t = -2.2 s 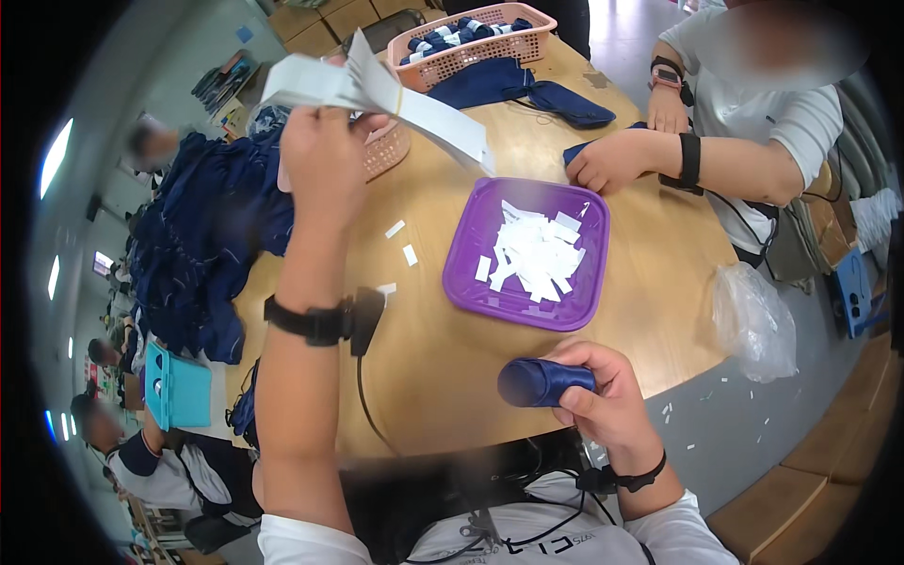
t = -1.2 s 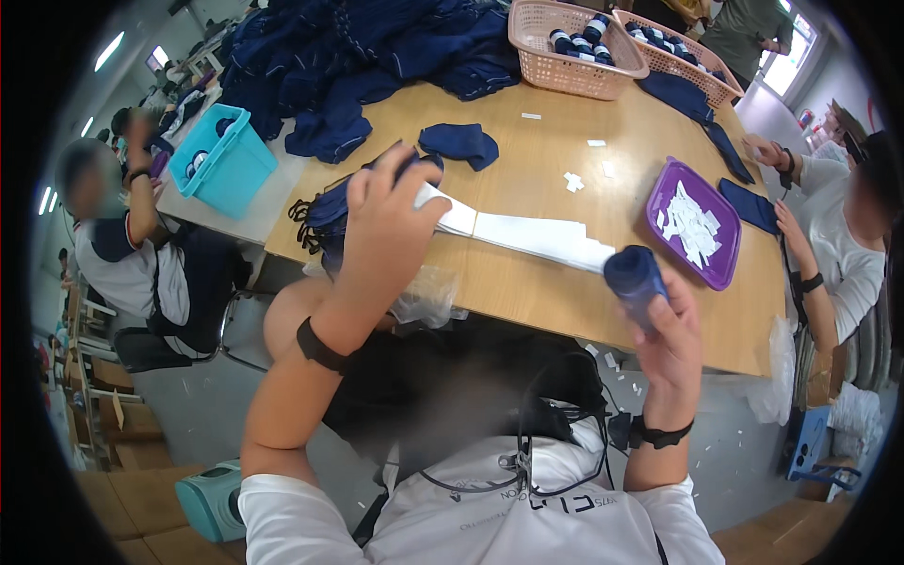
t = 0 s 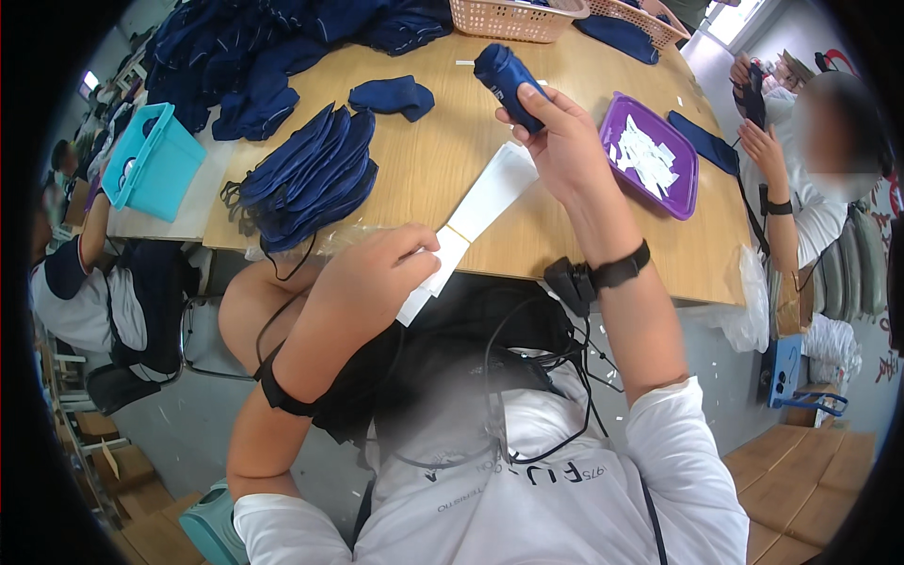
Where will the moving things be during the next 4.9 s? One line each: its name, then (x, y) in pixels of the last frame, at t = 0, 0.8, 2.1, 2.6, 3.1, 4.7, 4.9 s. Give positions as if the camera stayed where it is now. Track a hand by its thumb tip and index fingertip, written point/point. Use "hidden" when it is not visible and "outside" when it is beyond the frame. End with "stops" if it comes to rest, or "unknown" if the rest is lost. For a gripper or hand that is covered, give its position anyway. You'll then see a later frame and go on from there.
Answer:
navy blue eye mask: (511, 86) (500, 105) (499, 102) (497, 100) (516, 81) (527, 74) (534, 75)
rubber-banded bundle of white paper strips: (469, 219) (453, 228) (463, 284) (456, 290) (442, 307) (660, 67) (660, 67)
loose stack of white paper strips: hidden hidden (470, 213) (470, 213) (470, 213) (481, 191) (486, 197)
left hand: (426, 271)/(428, 263) (398, 298)/(397, 293) (401, 352)/(407, 345) (433, 312)/(425, 298) (429, 327)/(415, 323) (436, 267)/(457, 218) (426, 254)/(450, 232)
right hand: (524, 86)/(513, 86) (500, 106)/(501, 106) (499, 100)/(502, 102) (502, 102)/(501, 103) (527, 81)/(516, 82) (538, 78)/(526, 78) (543, 81)/(532, 81)

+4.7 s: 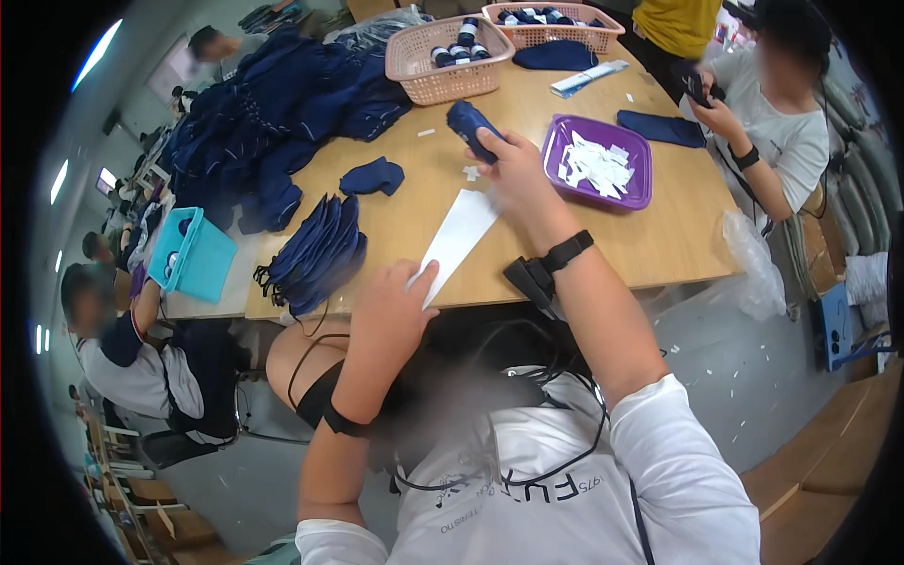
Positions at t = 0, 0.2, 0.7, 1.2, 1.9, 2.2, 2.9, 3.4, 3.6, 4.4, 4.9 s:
navy blue eye mask: (475, 130) (480, 129) (466, 133) (488, 138) (529, 252) (496, 243) (499, 255) (499, 258) (499, 253) stops
loose stack of white paper strips: (455, 240) (459, 244) (421, 177) (433, 172) (432, 188) stops
left hand: (432, 310)/(438, 266) (420, 300)/(435, 279) (400, 224)/(398, 222) (457, 249)/(436, 218) (515, 272)/(504, 235) (490, 265)/(479, 240) (507, 305)/(501, 275) (506, 321)/(514, 298) (509, 311)/(514, 294) (502, 302)/(499, 282) (494, 266)/(491, 262)
right hand: (482, 130)/(477, 133) (487, 132)/(483, 133) (468, 137)/(465, 134) (494, 141)/(493, 139) (528, 264)/(520, 237) (505, 274)/(495, 210) (530, 294)/(528, 268) (540, 309)/(538, 290) (539, 310)/(542, 295) (531, 272)/(530, 258) (519, 275)/(520, 270)

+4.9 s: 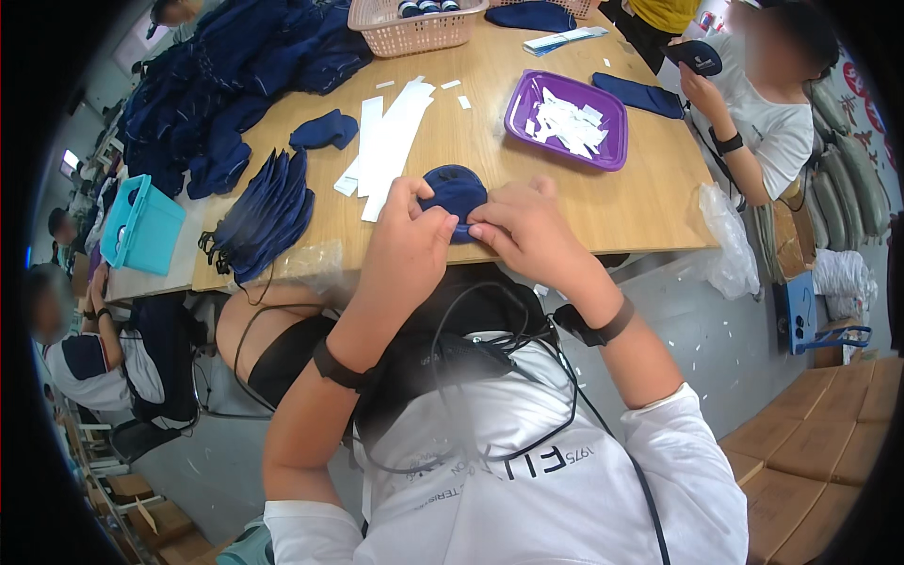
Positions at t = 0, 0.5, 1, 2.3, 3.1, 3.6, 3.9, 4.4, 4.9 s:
navy blue eye mask: (455, 201) (448, 193) (461, 199) (465, 216) (462, 201) (472, 208) (472, 208) (467, 218) (472, 216)
left hand: (449, 222)/(446, 218) (450, 233)/(450, 214) (455, 223)/(450, 214) (450, 207)/(443, 206) (453, 225)/(457, 207) (457, 216)/(456, 201) (455, 208)/(454, 198) (459, 225)/(459, 207) (457, 218)/(458, 205)
right hand: (476, 232)/(478, 227) (464, 196)/(468, 191) (461, 174)/(465, 170) (466, 186)/(469, 177) (474, 221)/(477, 215) (479, 187)/(479, 190) (472, 180)/(476, 187) (470, 191)/(469, 192) (466, 182)/(462, 185)

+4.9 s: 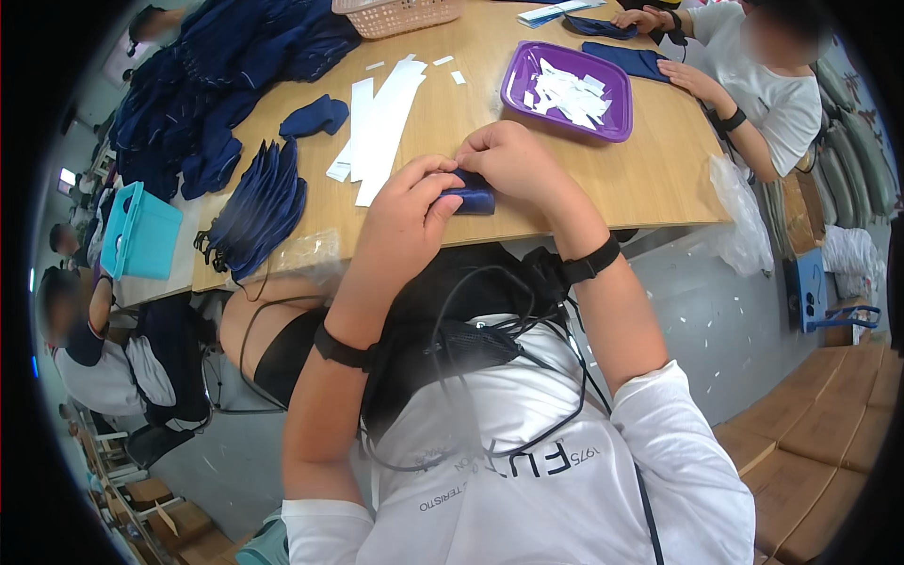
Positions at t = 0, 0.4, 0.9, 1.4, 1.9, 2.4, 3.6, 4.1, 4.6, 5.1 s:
navy blue eye mask: (472, 195) (474, 195) (478, 190) (472, 186) (485, 188) (472, 188) (476, 173) (475, 191) (475, 198) (468, 183)
left hand: (456, 198)/(456, 184) (456, 195)/(455, 178) (459, 194)/(459, 180) (457, 174)/(452, 177) (464, 167)/(463, 174) (460, 153)/(440, 159) (471, 165)/(457, 161) (475, 238)/(476, 209) (476, 238)/(466, 205) (467, 249)/(471, 222)
right hand: (464, 160)/(460, 164) (462, 158)/(467, 165) (460, 157)/(460, 163) (461, 159)/(461, 163) (467, 164)/(463, 165) (460, 163)/(458, 163) (467, 199)/(474, 179) (504, 231)/(500, 186) (506, 237)/(509, 200) (519, 218)/(512, 197)

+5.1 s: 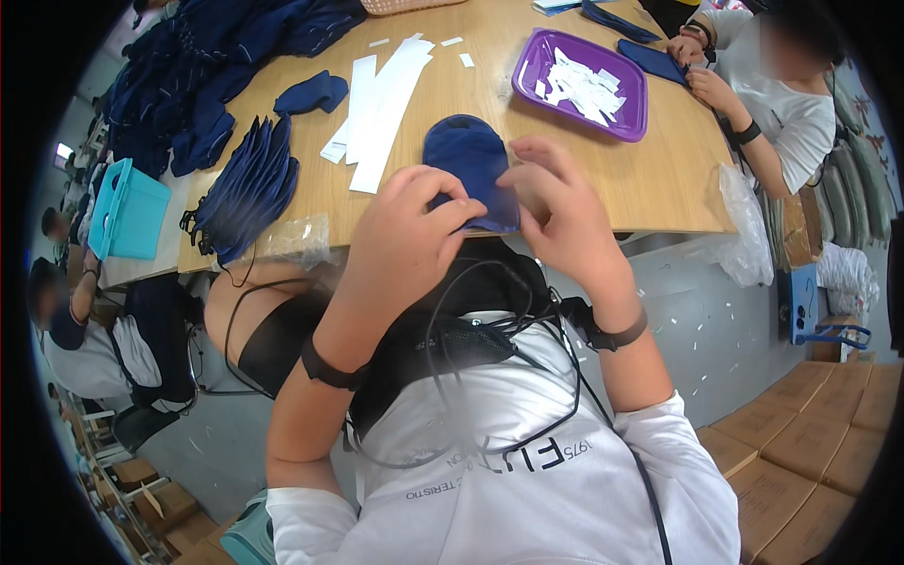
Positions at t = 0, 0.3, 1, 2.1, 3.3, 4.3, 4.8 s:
navy blue eye mask: (470, 172) (477, 177) (479, 187) (471, 168) (473, 164) (481, 159) (485, 150)
left hand: (466, 243)/(471, 215) (460, 228)/(472, 202) (474, 206)/(471, 192) (477, 239)/(483, 217) (465, 183)/(461, 174) (468, 153)/(465, 150) (468, 155)/(465, 143)
right hand: (522, 213)/(517, 191) (506, 251)/(511, 206) (511, 257)/(518, 245) (507, 234)/(512, 216) (490, 201)/(497, 190) (488, 164)/(490, 156) (478, 116)/(483, 113)

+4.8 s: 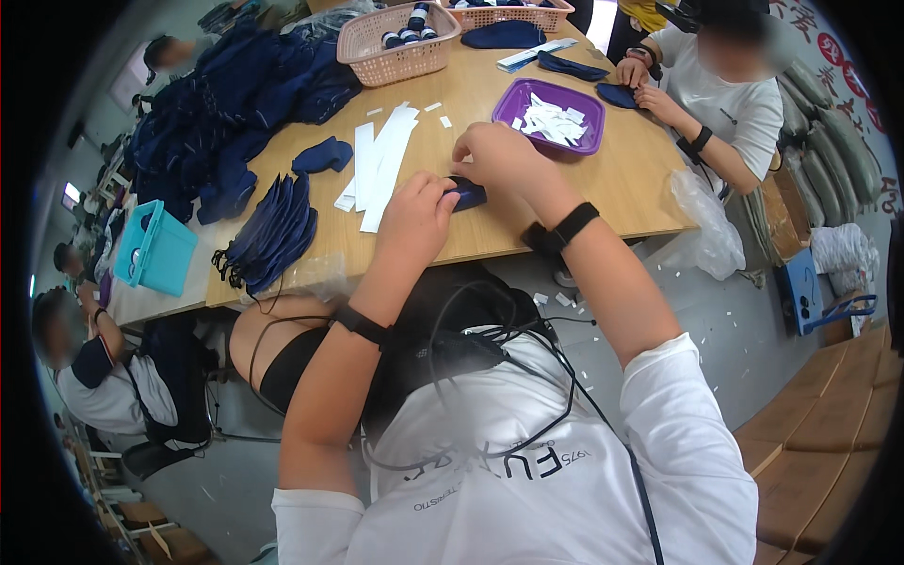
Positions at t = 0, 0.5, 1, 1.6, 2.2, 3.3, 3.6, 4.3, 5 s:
navy blue eye mask: (468, 194) (470, 209) (470, 206) (459, 202) (454, 215) (519, 200) (526, 195) (523, 193) (531, 193)
single white paper strip: (386, 172) (386, 172) (386, 172) (386, 172) (386, 172) (390, 180) (401, 203) (453, 219) (417, 213)
left hand: (453, 197)/(450, 188) (455, 215)/(454, 203) (452, 199)/(446, 193) (452, 197)/(444, 193) (456, 201)/(453, 198) (399, 291)/(391, 244) (392, 278)/(392, 251) (430, 281)/(438, 252) (458, 248)/(464, 222)
right hand: (459, 166)/(464, 164) (469, 193)/(466, 189) (459, 189)/(457, 190) (461, 211)/(464, 196) (467, 231)/(466, 203) (524, 211)/(525, 196) (528, 202)/(522, 192) (529, 198)/(524, 190) (539, 199)/(529, 190)

